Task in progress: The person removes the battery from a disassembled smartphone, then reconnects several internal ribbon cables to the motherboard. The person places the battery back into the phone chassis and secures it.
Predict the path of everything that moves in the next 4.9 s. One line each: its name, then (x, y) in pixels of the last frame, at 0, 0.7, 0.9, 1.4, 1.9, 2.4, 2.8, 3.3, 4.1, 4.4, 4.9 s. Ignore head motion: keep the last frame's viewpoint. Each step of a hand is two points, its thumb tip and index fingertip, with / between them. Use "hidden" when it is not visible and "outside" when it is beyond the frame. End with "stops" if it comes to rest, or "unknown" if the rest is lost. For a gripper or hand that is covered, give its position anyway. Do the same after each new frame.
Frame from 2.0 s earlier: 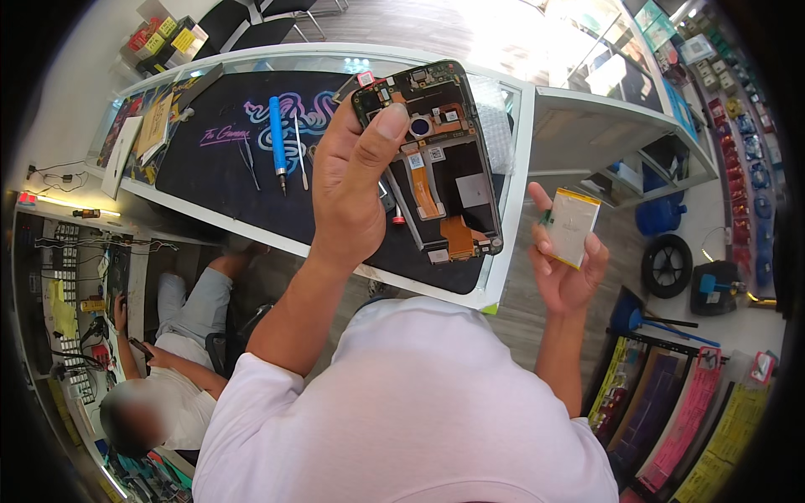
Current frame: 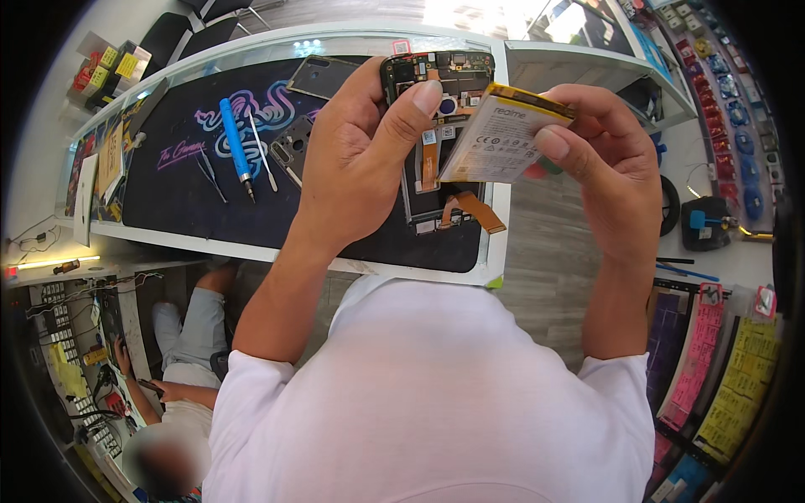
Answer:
disassembled smartphone chassis: (439, 141) (440, 134) (441, 136) (451, 135) (453, 138) (457, 137) (458, 134) (462, 135) (459, 127) stops
silver Realme battery with yellow edges: (502, 138) (451, 160) (453, 158) (465, 148) (464, 157) (468, 156) (469, 152) (470, 157) (469, 149) (471, 140) (473, 139)
left hand: (426, 89)/(442, 73) (417, 69)/(436, 66) (410, 66)/(429, 66) (418, 62)/(432, 63) (427, 66)/(443, 72) (429, 64)/(444, 69) (431, 60)/(446, 67) (437, 63)/(462, 74) (434, 51)/(464, 61) (431, 47)/(461, 59) unknown
right hand: (547, 140)/(539, 93) (477, 155)/(473, 104) (477, 153)/(474, 98) (490, 137)/(483, 84) (484, 147)/(481, 95) (488, 139)/(483, 92) (495, 132)/(485, 85) (491, 138)/(486, 89) (496, 139)/(508, 83) (499, 146)/(505, 119) (508, 133)/(502, 121)

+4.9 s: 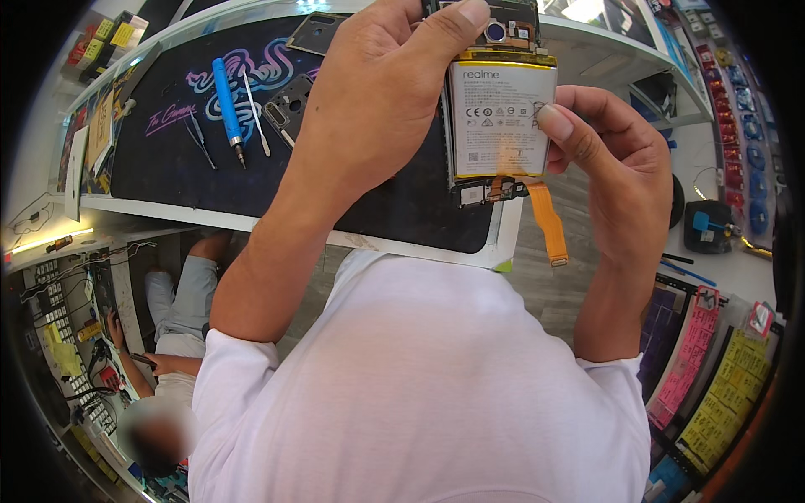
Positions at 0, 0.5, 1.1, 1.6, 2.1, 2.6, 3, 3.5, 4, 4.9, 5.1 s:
disassembled smartphone chassis: (487, 96) (489, 99) (490, 100) (490, 100) (489, 99) (492, 102) (492, 105) (487, 105) (490, 105) (481, 112) (485, 110)
silver Realme battery with yellow edges: (502, 117) (504, 121) (505, 124) (507, 123) (505, 122) (506, 126) (502, 132) (496, 134) (496, 138) (485, 145) (491, 141)
right hand: (544, 115)/(535, 101) (548, 118)/(536, 102) (550, 119)/(537, 104) (553, 117)/(537, 103) (551, 120)/(540, 103) (550, 124)/(541, 106) (547, 129)/(539, 111) (533, 131)/(545, 121) (528, 129)/(548, 108) (513, 131)/(505, 106) (516, 129)/(507, 106)

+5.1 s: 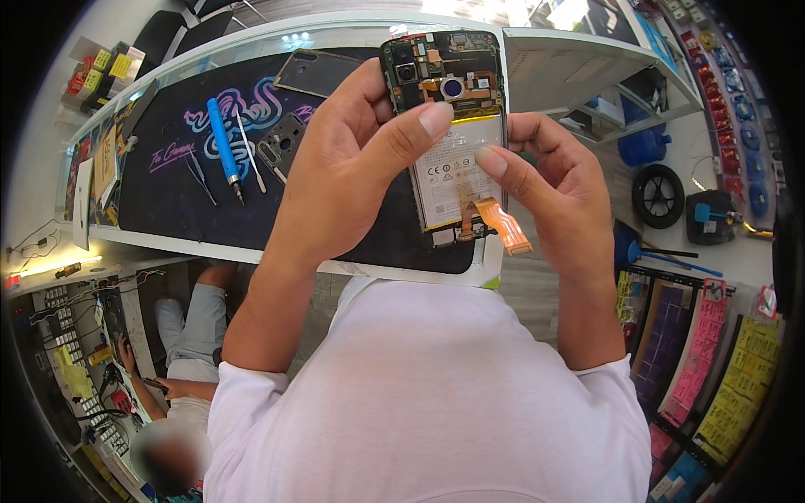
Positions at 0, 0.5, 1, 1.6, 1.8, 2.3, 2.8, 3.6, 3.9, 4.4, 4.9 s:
disassembled smartphone chassis: (450, 141) (451, 143) (461, 171) (461, 166) (465, 164) (458, 160) (430, 127) (423, 114) (429, 106) (439, 113) (401, 121)
silver Realme battery with yellow edges: (458, 170) (456, 171) (460, 202) (454, 195) (457, 194) (454, 193) (436, 162) (416, 155) (421, 148) (436, 144) (408, 151)
left hand: (442, 103)/(445, 76) (449, 132)/(442, 82) (461, 160)/(459, 112) (445, 157)/(458, 148) (447, 158)/(463, 149) (443, 161)/(461, 135) (424, 141)/(444, 104) (429, 155)/(422, 88) (438, 152)/(432, 85) (439, 143)/(445, 88) (373, 118)/(418, 95)
right hand: (482, 155)/(476, 131) (483, 160)/(476, 133) (503, 103)/(487, 106) (514, 110)/(499, 101) (520, 114)/(502, 102) (510, 98)/(494, 90) (478, 96)/(499, 28) (452, 137)/(432, 95) (460, 127)/(438, 89) (479, 114)/(478, 67) (470, 125)/(469, 84)

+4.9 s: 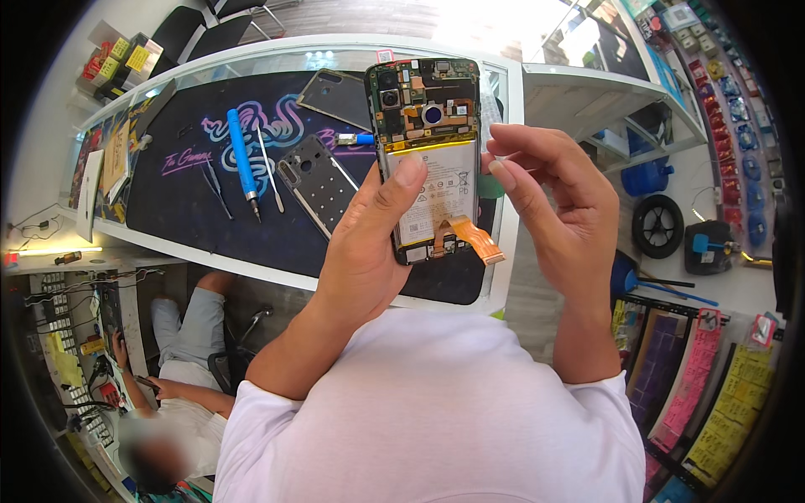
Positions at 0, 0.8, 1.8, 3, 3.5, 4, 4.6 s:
disassembled smartphone chassis: (429, 161) (390, 174) (403, 193) (370, 189) (375, 184) (375, 186) (423, 225)
silver Realme battery with yellow edges: (433, 191) (406, 201) (417, 217) (491, 205) (467, 232) (470, 271) (470, 271)
left hand: (405, 159)/(444, 134) (388, 153)/(434, 132) (417, 175)/(437, 143) (278, 146)/(405, 118) (267, 139)/(412, 110) (279, 135)/(413, 112) (365, 157)/(463, 177)
right hand: (493, 172)/(497, 132) (458, 197)/(466, 170) (456, 204)/(462, 202) (523, 183)/(519, 170) (470, 222)/(475, 195) (466, 250)/(481, 184) (508, 267)/(494, 167)

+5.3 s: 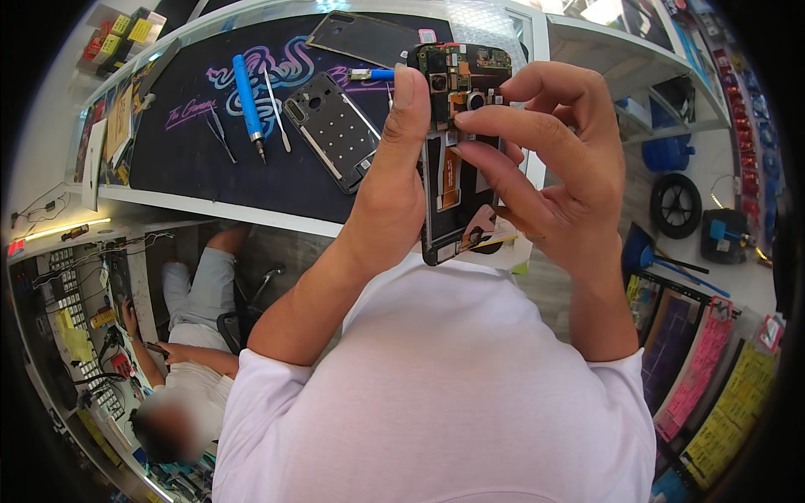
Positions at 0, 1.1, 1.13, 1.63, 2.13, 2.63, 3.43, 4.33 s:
disassembled smartphone chassis: (462, 153) (442, 148) (442, 141) (446, 163) (444, 169) (440, 186) (451, 173) (465, 168)
left hand: (375, 66)/(500, 91) (416, 80)/(476, 69) (419, 80)/(476, 70) (441, 121)/(448, 93) (447, 126)/(450, 110) (463, 139)/(452, 117) (474, 113)/(465, 98) (408, 112)/(465, 117)
right hand: (477, 149)/(467, 116) (489, 132)/(508, 105) (495, 120)/(509, 93) (478, 113)/(479, 84) (492, 113)/(476, 89) (482, 87)/(475, 99) (512, 89)/(485, 84) (522, 108)/(518, 93)

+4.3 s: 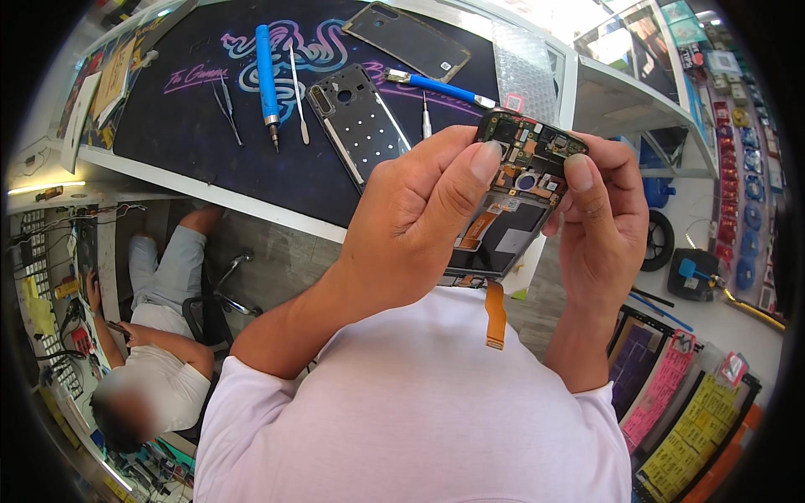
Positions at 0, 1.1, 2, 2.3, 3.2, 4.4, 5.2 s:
disassembled smartphone chassis: (513, 205) (480, 198) (467, 222) (464, 216) (459, 231) (445, 237) (439, 226)
left hand: (486, 143)/(522, 155) (502, 153)/(491, 131) (494, 161)/(492, 129) (497, 164)/(493, 131) (404, 138)/(473, 136) (474, 204)/(464, 154) (464, 204)/(464, 143)
right hand: (575, 161)/(568, 141) (548, 163)/(541, 137) (569, 147)/(520, 140) (524, 164)/(508, 130) (520, 165)/(503, 138) (499, 188)/(497, 154) (496, 189)/(498, 149)

